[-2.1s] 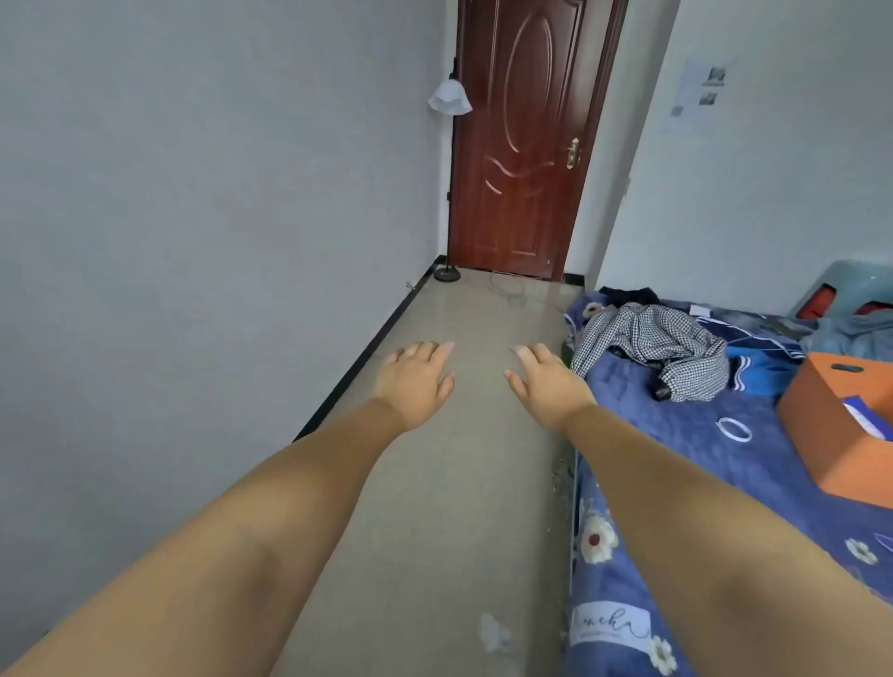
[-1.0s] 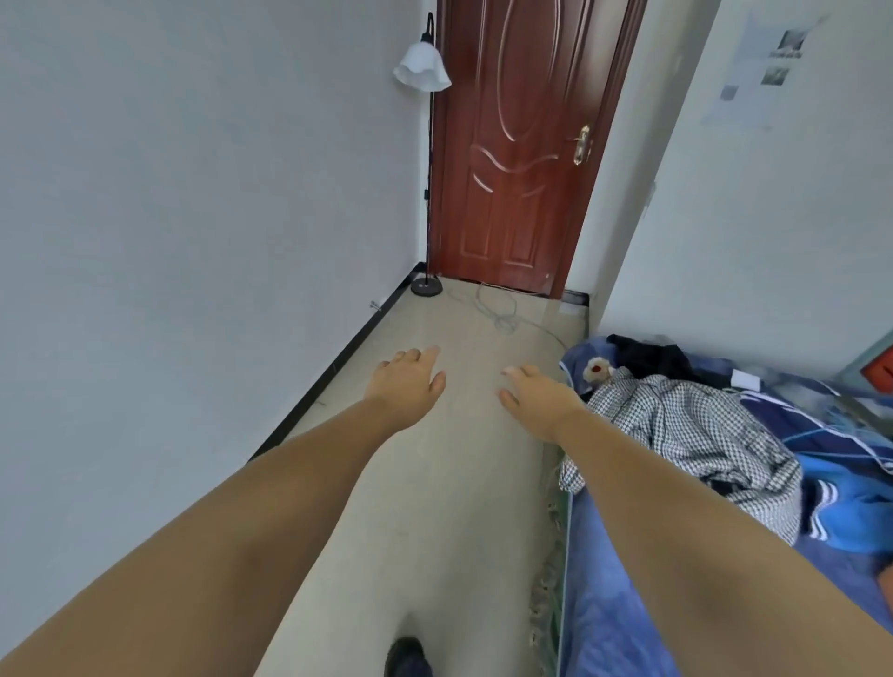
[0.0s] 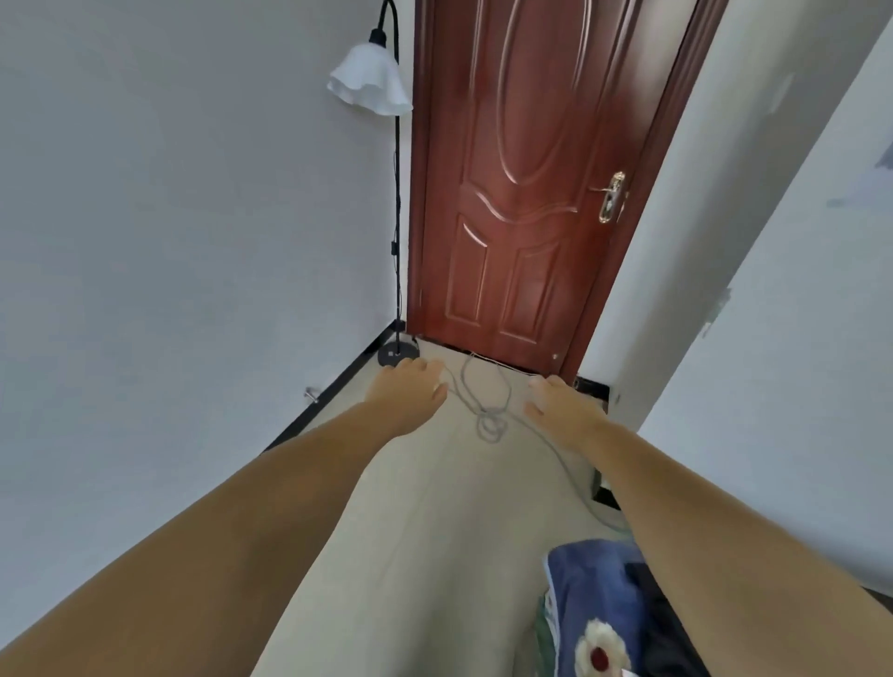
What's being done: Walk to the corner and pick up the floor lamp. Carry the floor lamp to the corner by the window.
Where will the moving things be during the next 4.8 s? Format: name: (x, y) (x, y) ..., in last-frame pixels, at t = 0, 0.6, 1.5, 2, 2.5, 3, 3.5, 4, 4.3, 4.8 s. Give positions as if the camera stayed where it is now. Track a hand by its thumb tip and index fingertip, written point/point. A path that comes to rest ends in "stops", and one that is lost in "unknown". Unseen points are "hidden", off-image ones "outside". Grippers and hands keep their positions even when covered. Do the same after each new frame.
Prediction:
black floor lamp with white shade: (398, 209) (398, 209) (398, 209) (398, 209) (398, 209) (397, 216) (394, 200) (367, 183) (334, 205) (242, 278)
black power cord with switch and plug: (395, 254) (395, 254) (395, 254) (394, 267) (387, 264) (399, 240) (394, 224) (372, 226) (344, 255) (269, 343)
left hand: (440, 383)/(433, 369) (449, 252)/(444, 248) (414, 248)/(412, 254) (395, 269)/(399, 272) (385, 243)/(390, 238) (401, 232)/(399, 240) (396, 218)/(398, 223) (367, 193)/(374, 196) (328, 215)/(345, 217) (213, 304)/(249, 300)
right hand: (526, 400)/(528, 388) (497, 264)/(498, 264) (437, 251)/(438, 256) (411, 284)/(411, 283) (431, 292)/(431, 300) (394, 266)/(397, 265) (395, 254)/(399, 251) (371, 241)/(374, 248) (341, 271)/(344, 278) (267, 370)/(277, 364)

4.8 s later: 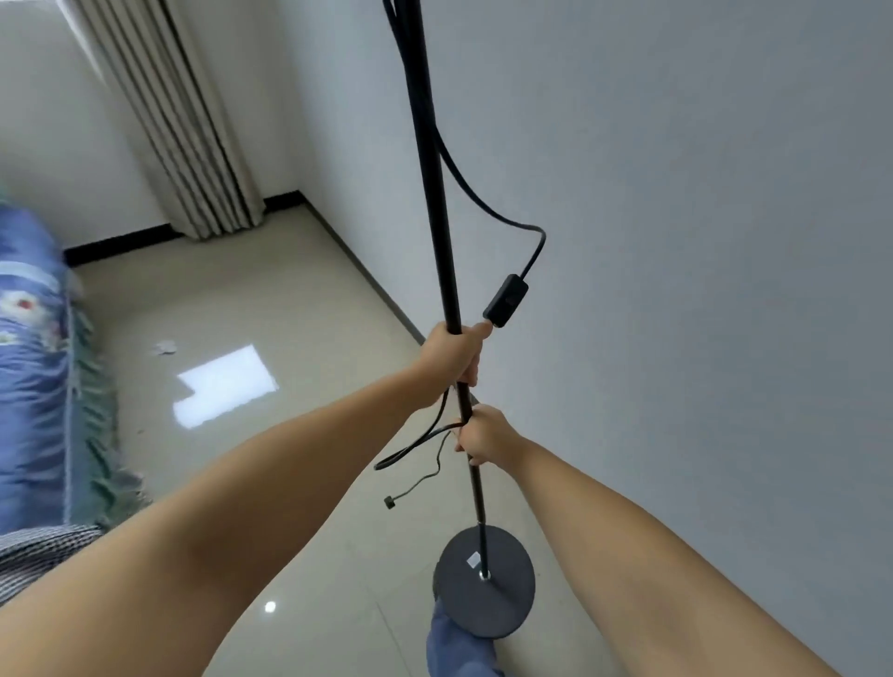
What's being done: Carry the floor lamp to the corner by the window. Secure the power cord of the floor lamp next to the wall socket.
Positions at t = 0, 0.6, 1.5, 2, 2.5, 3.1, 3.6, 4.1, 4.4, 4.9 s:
black floor lamp with white shade: (452, 321) (196, 171) (137, 55) (173, 34) (227, 53) (260, 85) (261, 117) stops
black power cord with switch and plug: (442, 405) (217, 234) (142, 90) (167, 60) (218, 68) (248, 100) (254, 131) (287, 154) (296, 146) (301, 140)
left hand: (489, 327)/(472, 358) (230, 177)/(218, 186) (162, 66)/(147, 64) (189, 38)/(176, 41) (236, 52)/(225, 53) (266, 82)/(253, 83) (242, 100)/(244, 106) (293, 131)/(295, 142) (293, 129)/(297, 136) (301, 137)/(297, 144)
right hand: (463, 429)/(456, 436) (248, 270)/(252, 283) (167, 130)/(171, 137) (190, 90)/(187, 88) (235, 96)/(232, 94) (261, 118)/(259, 119) (275, 139)/(276, 149) (297, 172)/(300, 173) (295, 150)/(306, 162) (304, 140)/(304, 148)

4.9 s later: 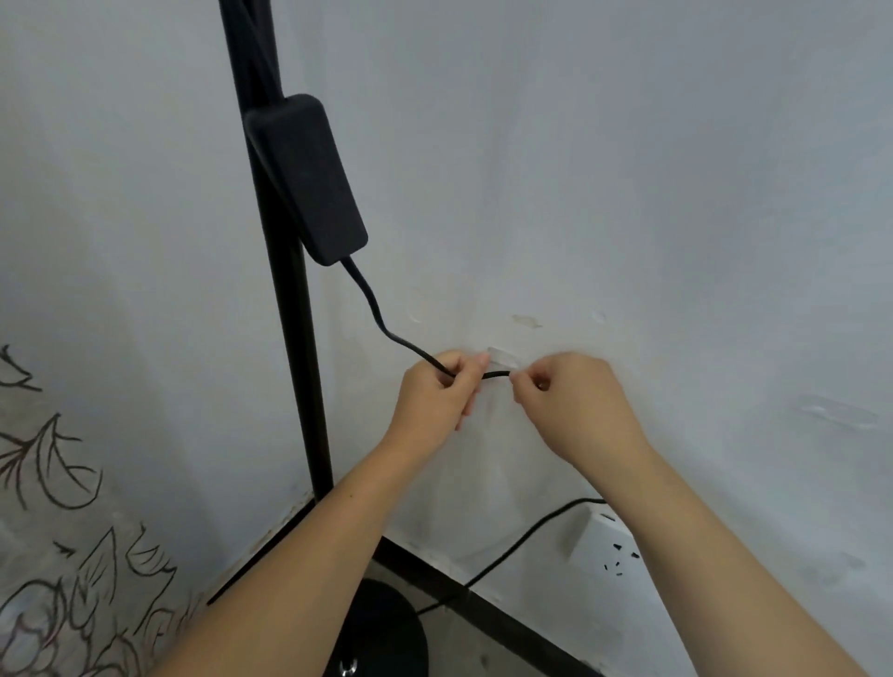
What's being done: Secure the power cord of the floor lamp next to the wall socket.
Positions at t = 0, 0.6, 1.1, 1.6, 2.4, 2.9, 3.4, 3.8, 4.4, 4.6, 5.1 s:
black power cord with switch and plug: (495, 374) (498, 354) (540, 394) (694, 442) (725, 416) (732, 399) (778, 398) (766, 394) (748, 377) (759, 377) (766, 366)
left hand: (481, 352)/(472, 394) (488, 321)/(473, 378) (515, 365)/(512, 419) (670, 406)/(661, 462) (679, 393)/(703, 453) (670, 377)/(705, 427) (826, 540)/(804, 574) (841, 544)/(808, 582) outside/(660, 675) outside outside
right hand: (519, 367)/(534, 411) (528, 344)/(539, 390) (574, 470)/(572, 514) (816, 504)/(813, 533) (870, 396)/outside (877, 447)/(850, 494) (815, 575)/(790, 627) (851, 590)/(827, 626) (722, 584)/(699, 614) (721, 601)/(721, 641) (656, 669)/outside

